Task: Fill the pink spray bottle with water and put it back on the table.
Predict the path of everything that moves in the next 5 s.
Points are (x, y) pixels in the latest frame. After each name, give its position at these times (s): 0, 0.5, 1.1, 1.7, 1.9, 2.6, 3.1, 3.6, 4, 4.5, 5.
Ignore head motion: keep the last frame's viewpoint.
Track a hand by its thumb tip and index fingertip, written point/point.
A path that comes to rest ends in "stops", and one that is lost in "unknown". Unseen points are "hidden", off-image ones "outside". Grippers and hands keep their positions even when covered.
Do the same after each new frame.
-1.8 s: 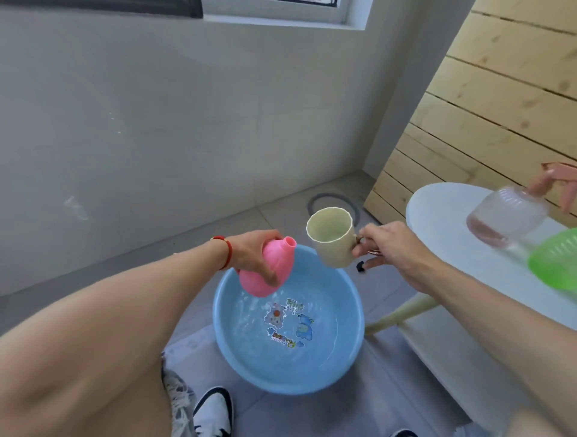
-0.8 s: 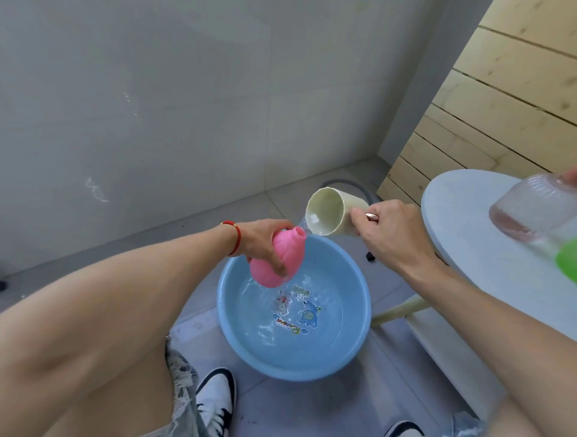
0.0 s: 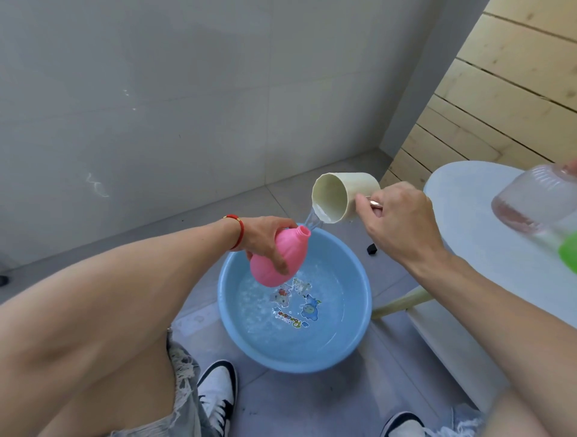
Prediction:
pink spray bottle: (281, 257) (282, 257) (280, 256) (271, 251) (271, 247) (275, 230) (261, 238) (273, 243) (279, 247) (280, 250) (278, 254)
cream mug with ring handle: (344, 196) (344, 191) (332, 187) (323, 243) (327, 271) (281, 291) (297, 265) (334, 219) (334, 210) stops
left hand: (287, 276)/(299, 242) (288, 275)/(300, 242) (285, 275)/(298, 242) (282, 268)/(286, 235) (282, 261)/(282, 231) (288, 242)/(282, 211) (273, 251)/(275, 220) (285, 260)/(292, 227) (290, 265)/(298, 232) (288, 268)/(297, 235) (286, 272)/(295, 242)
right hand: (364, 196)/(389, 222) (359, 193)/(383, 217) (349, 191)/(367, 210) (338, 237)/(345, 245) (335, 285)/(335, 282) (284, 309)/(285, 323) (315, 274)/(310, 288) (367, 217)/(370, 238) (361, 210)/(358, 232) (358, 208)/(366, 227) (357, 208)/(380, 227)

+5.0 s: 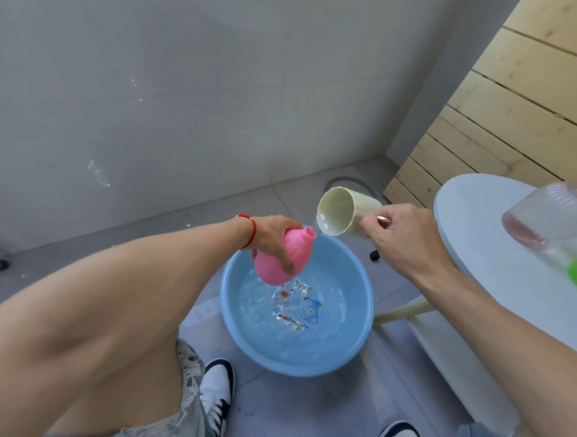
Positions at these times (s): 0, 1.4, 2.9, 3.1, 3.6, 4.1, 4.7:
pink spray bottle: (286, 256) (287, 261) (272, 251) (271, 250) (266, 246) (280, 249) (281, 255)
cream mug with ring handle: (347, 213) (350, 199) (327, 293) (301, 298) (322, 238) (340, 207) (333, 211)
left hand: (293, 275)/(303, 244) (293, 279)/(305, 247) (282, 267)/(288, 232) (281, 267)/(286, 232) (280, 264)/(288, 233) (291, 267)/(302, 233) (290, 275)/(305, 241)
right hand: (371, 214)/(394, 236) (371, 210)/(382, 229) (327, 314)/(322, 313) (303, 309)/(305, 318) (348, 243)/(350, 255) (376, 207)/(378, 231) (361, 208)/(370, 225)

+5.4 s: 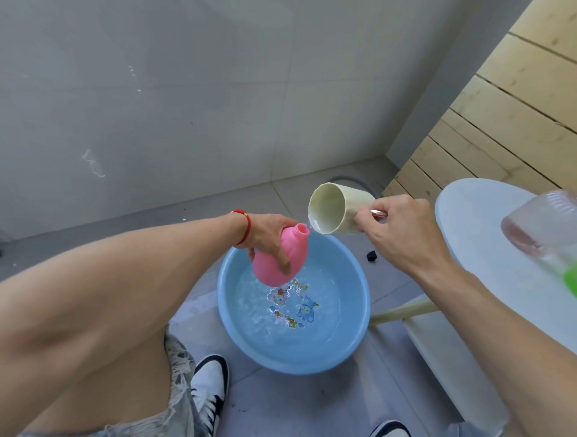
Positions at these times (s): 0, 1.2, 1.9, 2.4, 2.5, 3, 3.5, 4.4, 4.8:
pink spray bottle: (281, 255) (274, 252) (327, 222) (393, 236) (402, 240) (402, 242) (397, 265) (364, 247) (337, 226)
cream mug with ring handle: (339, 209) (348, 220) (427, 212) (522, 238) (524, 239) (499, 241) stops
black spray head: hidden hidden outside outside outside outside outside (420, 214) (385, 194)
left hand: (290, 275)/(304, 242) (283, 270)/(295, 240) (341, 230)/(348, 192) (416, 249)/(415, 207) (427, 254)/(426, 209) (426, 255)/(428, 212) (420, 283)/(422, 238) (385, 265)/(390, 219) (362, 239)/(362, 198)
right hand: (364, 206)/(374, 224) (373, 262)/(374, 263) (469, 217)/(446, 244) (555, 257)/(527, 275) (572, 256)/(544, 278) outside (563, 274)/outside (411, 219)/(390, 186) (396, 175)/(402, 205)

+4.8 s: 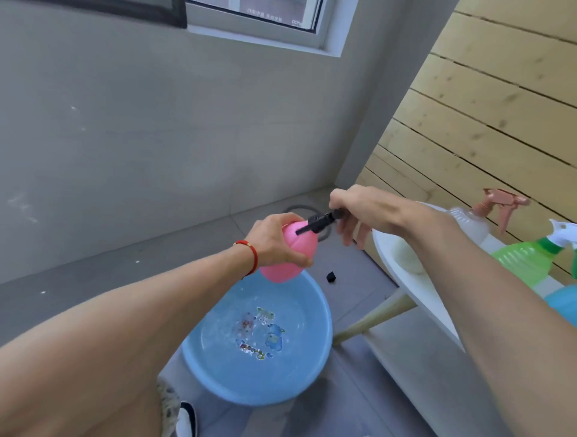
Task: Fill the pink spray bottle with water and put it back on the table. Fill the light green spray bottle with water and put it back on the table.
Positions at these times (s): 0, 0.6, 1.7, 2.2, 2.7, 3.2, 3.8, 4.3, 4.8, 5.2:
pink spray bottle: (290, 251) (284, 247) (284, 254) (283, 254) (284, 250) (281, 248) (288, 242) (431, 282) outside outside
black spray head: (323, 221) (319, 222) (309, 208) (306, 203) (309, 209) (310, 211) (321, 208) (514, 232) outside outside
left hand: (313, 261)/(309, 225) (305, 259)/(305, 223) (300, 266)/(308, 232) (300, 263)/(308, 230) (299, 259)/(305, 227) (301, 257)/(305, 222) (312, 249)/(309, 212) (476, 304)/(464, 247) outside outside
right hand: (331, 205)/(339, 228) (336, 234)/(336, 235) (314, 222)/(313, 218) (309, 213)/(286, 168) (301, 190)/(322, 215) (305, 207)/(320, 225) (313, 199)/(324, 219) (551, 270)/(504, 293) outside outside

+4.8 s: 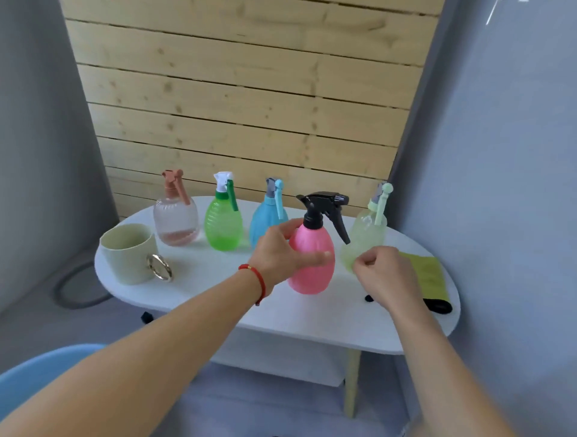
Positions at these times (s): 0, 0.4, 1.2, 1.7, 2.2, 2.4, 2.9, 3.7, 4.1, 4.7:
pink spray bottle: (311, 259) (320, 245) (317, 240) stops
cream mug with ring handle: (131, 253) (131, 253) (131, 253) (131, 253) (131, 253) (131, 253) (131, 253) (131, 253) (131, 253) (19, 320)
black spray head: (323, 208) (334, 204) (333, 196) (333, 196) (333, 196) (333, 196) (333, 196) (333, 196) (333, 196) hidden
light green spray bottle: (363, 239) (363, 241) (305, 275) (96, 324) (21, 352) (33, 353) (36, 357) (98, 334) (84, 329) outside
grey and mint spray head: (381, 196) (381, 198) (335, 206) (156, 301) (65, 311) (75, 313) (117, 307) (275, 286) (286, 279) (286, 279)
left hand: (332, 256)/(317, 230) (334, 243)/(318, 215) (317, 308)/(304, 253) (77, 364)/(88, 297) outside/(10, 327) (3, 398)/(19, 326) (10, 399)/(26, 328) (81, 371)/(90, 311) (74, 363)/(76, 307) outside
right hand: (361, 265)/(356, 268) (352, 238)/(382, 218) (302, 274)/(313, 240) (119, 272)/(144, 298) (34, 339)/(42, 310) (52, 330)/(57, 318) (92, 331)/(83, 311) (242, 287)/(259, 272) (181, 268)/(193, 254) (54, 300)/(69, 312)

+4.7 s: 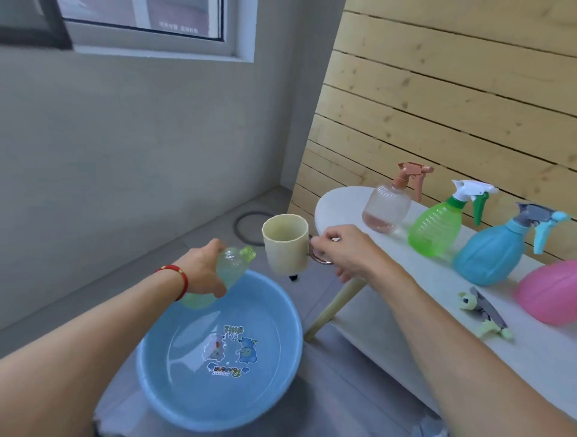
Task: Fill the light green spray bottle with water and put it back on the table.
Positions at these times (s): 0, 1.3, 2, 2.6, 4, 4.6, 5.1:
cream mug with ring handle: (287, 244) (211, 345) (249, 242) (239, 233) (244, 229) (242, 222) (231, 230)
light green spray bottle: (219, 275) (172, 321) (196, 292) (202, 294) (205, 304) stops
left hand: (222, 293)/(222, 254) (171, 339)/(182, 285) (204, 309)/(199, 254) (210, 307)/(207, 258) (210, 313)/(211, 264) (211, 311)/(212, 264) (212, 313)/(214, 269)
right hand: (319, 241)/(325, 255) (234, 340)/(233, 351) (273, 225)/(280, 246) (263, 222)/(272, 246) (261, 222)/(272, 235) (257, 223)/(270, 230) (247, 232)/(260, 236)

